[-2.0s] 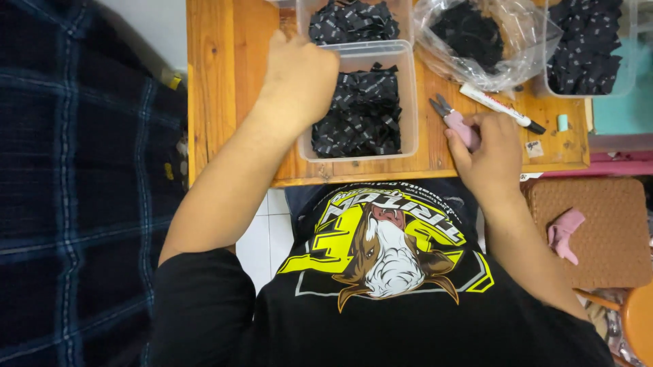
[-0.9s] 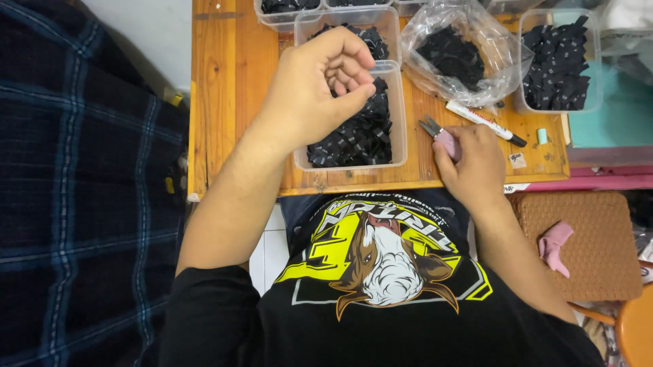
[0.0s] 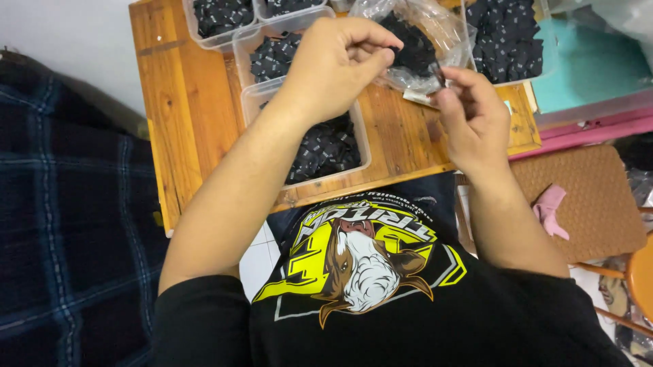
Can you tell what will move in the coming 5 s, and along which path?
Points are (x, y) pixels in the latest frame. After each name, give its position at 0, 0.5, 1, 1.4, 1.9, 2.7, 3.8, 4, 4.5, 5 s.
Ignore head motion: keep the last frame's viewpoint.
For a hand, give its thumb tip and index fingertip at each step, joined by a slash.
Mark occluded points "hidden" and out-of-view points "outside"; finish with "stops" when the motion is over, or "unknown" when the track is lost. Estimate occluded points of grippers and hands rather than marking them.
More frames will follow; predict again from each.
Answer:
pink thread snips: (447, 88) (441, 81) (438, 81) stops
small black fabric label: (396, 49) (417, 52) (414, 54) (413, 54) (411, 51) (409, 50) (410, 56) stops
left hand: (391, 54)/(400, 51) (413, 56)/(414, 59) (411, 57)/(413, 57) (410, 58)/(411, 60) (410, 59)/(410, 60) (410, 56)/(409, 62) (411, 62)/(408, 66) stops
right hand: (445, 92)/(444, 71) (436, 79)/(435, 67) (432, 81)/(429, 69) (431, 81)/(427, 70) (431, 80)/(429, 70) (435, 79)/(431, 70) (430, 82)/(427, 74) stops

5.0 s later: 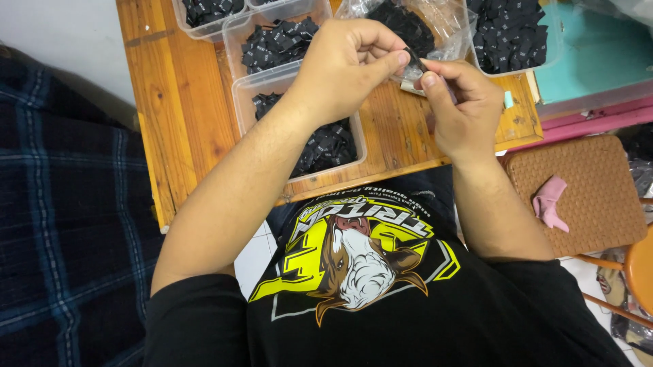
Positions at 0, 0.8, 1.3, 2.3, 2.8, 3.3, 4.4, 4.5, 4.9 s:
pink thread snips: (433, 75) (431, 77) (432, 78) (434, 79) (430, 80) (430, 80) (443, 80) (441, 101) (409, 129)
small black fabric label: (407, 50) (407, 50) (408, 52) (409, 55) (410, 60) (409, 59) (402, 60) (390, 58) (345, 65)
left hand: (408, 56)/(406, 62) (407, 58)/(406, 61) (407, 59)/(406, 63) (410, 61)/(407, 68) (410, 67)/(409, 68) (408, 66)/(405, 70) (400, 66)/(402, 69) (386, 64)/(390, 66) (341, 61)/(346, 64)
right hand: (429, 74)/(425, 65) (428, 75)/(426, 67) (427, 76)/(424, 67) (428, 77)/(427, 66) (424, 77)/(423, 68) (422, 79)/(422, 71) (436, 77)/(434, 62) (426, 94)/(429, 78) (404, 127)/(409, 114)

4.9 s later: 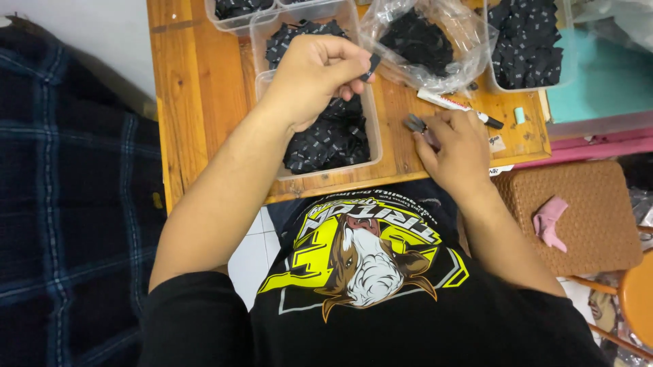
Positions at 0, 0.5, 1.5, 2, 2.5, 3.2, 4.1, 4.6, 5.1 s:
pink thread snips: (426, 134) hidden hidden hidden hidden (410, 158) stops
small black fabric label: (370, 67) hidden hidden (293, 57) (293, 40) (294, 18) hidden hidden hidden
left hand: (368, 63)/(372, 67) (277, 51)/(269, 38) (286, 63)/(283, 51) (282, 58)/(286, 54) (286, 57)/(277, 44) (286, 23)/(286, 10) (283, 26)/(296, 21) (326, 272)/(343, 275) (358, 229)/(417, 231)
right hand: (418, 134)/(424, 121) (389, 101)/(387, 91) (312, 59)/(314, 65) (300, 52)/(302, 58) (313, 40)/(304, 13) outside (347, 345)/(362, 320) (324, 171)/(314, 138) (322, 135)/(313, 131)

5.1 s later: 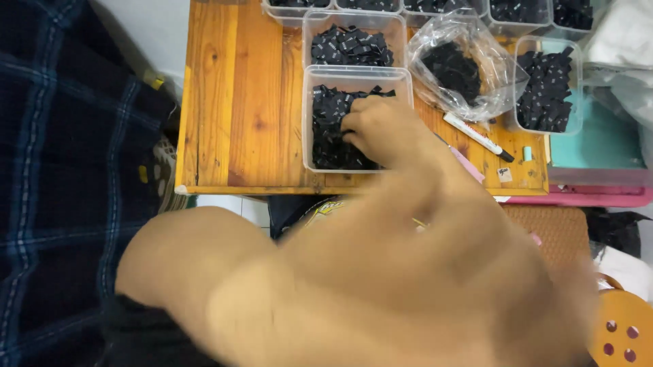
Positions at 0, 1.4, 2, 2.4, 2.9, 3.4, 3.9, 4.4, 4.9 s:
small black fabric label: hidden (342, 82) (340, 66) (343, 63) (331, 35) hidden hidden hidden hidden
left hand: (455, 214)/(516, 221) (341, 71)/(342, 76) (338, 72)/(340, 66) (335, 61)/(340, 56) (334, 37)/(344, 27) (352, 75)/(356, 75) (347, 74)/(357, 65) (352, 64)/(352, 55) (353, 78)/(361, 70)
right hand: (354, 135)/(347, 129) (356, 102)/(355, 98) (359, 100)/(354, 92) (343, 131)/(354, 114) (349, 132)/(356, 127) (361, 87)/(362, 88) (370, 79)/(368, 81) (361, 87)/(366, 99) (365, 80)/(369, 94)

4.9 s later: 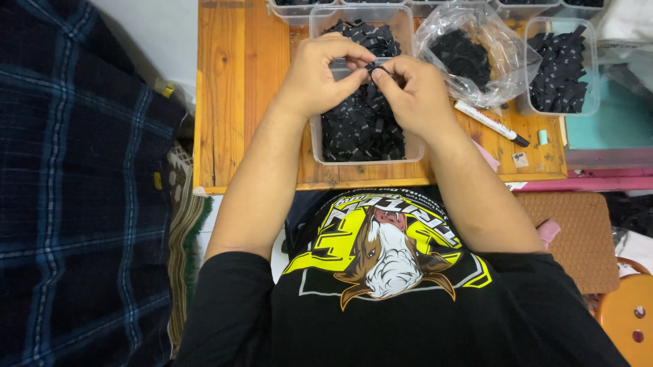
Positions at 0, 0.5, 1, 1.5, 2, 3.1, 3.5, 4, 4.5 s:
pink thread snips: (485, 154) (485, 154) (485, 154) (485, 154) (464, 142) (516, 97) (527, 86) (523, 99) (516, 92)
small black fabric label: (372, 67) (371, 69) (357, 38) (349, 38) (372, 30) (462, 87) (466, 77) (480, 65) (488, 69)
left hand: (365, 70)/(374, 62) (365, 65)/(367, 62) (348, 44)/(354, 40) (348, 43)/(361, 30) (370, 31)/(372, 29) (455, 87)/(464, 89) (461, 79)/(466, 79) (477, 62)/(471, 67) (484, 70)/(484, 74)
right hand: (377, 72)/(381, 86) (373, 75)/(377, 85) (371, 80)/(373, 86) (360, 92)/(364, 81) (444, 155)/(457, 133) (459, 92)/(459, 92) (465, 83)/(469, 82) (510, 80)/(480, 71) (491, 86)/(470, 84)

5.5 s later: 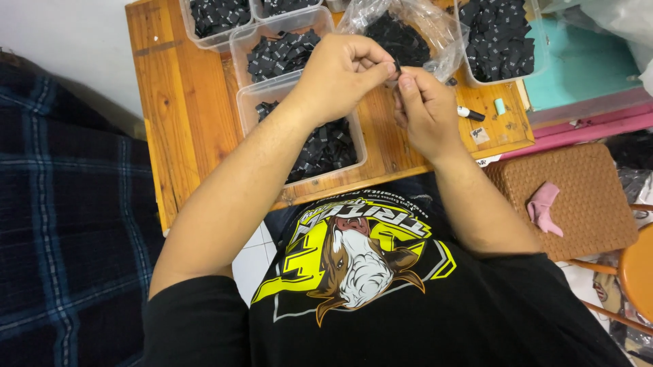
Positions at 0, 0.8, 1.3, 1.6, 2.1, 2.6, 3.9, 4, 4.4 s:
pink thread snips: (402, 90) (399, 101) (391, 110) (390, 112) stops
small black fabric label: (396, 66) (346, 47) (292, 35) hidden hidden hidden hidden hidden hidden
left hand: (392, 68)/(395, 74) (343, 56)/(355, 40) (284, 35)/(291, 38) (304, 43)/(316, 27) (284, 115)/(308, 113) (301, 117)/(307, 119) (302, 108)/(318, 101) (298, 107)/(312, 104) (309, 101)/(306, 108)
right hand: (405, 76)/(395, 97) (397, 97)/(386, 87) (386, 111)/(381, 101) (382, 114)/(379, 100) (373, 118)/(371, 100) stops

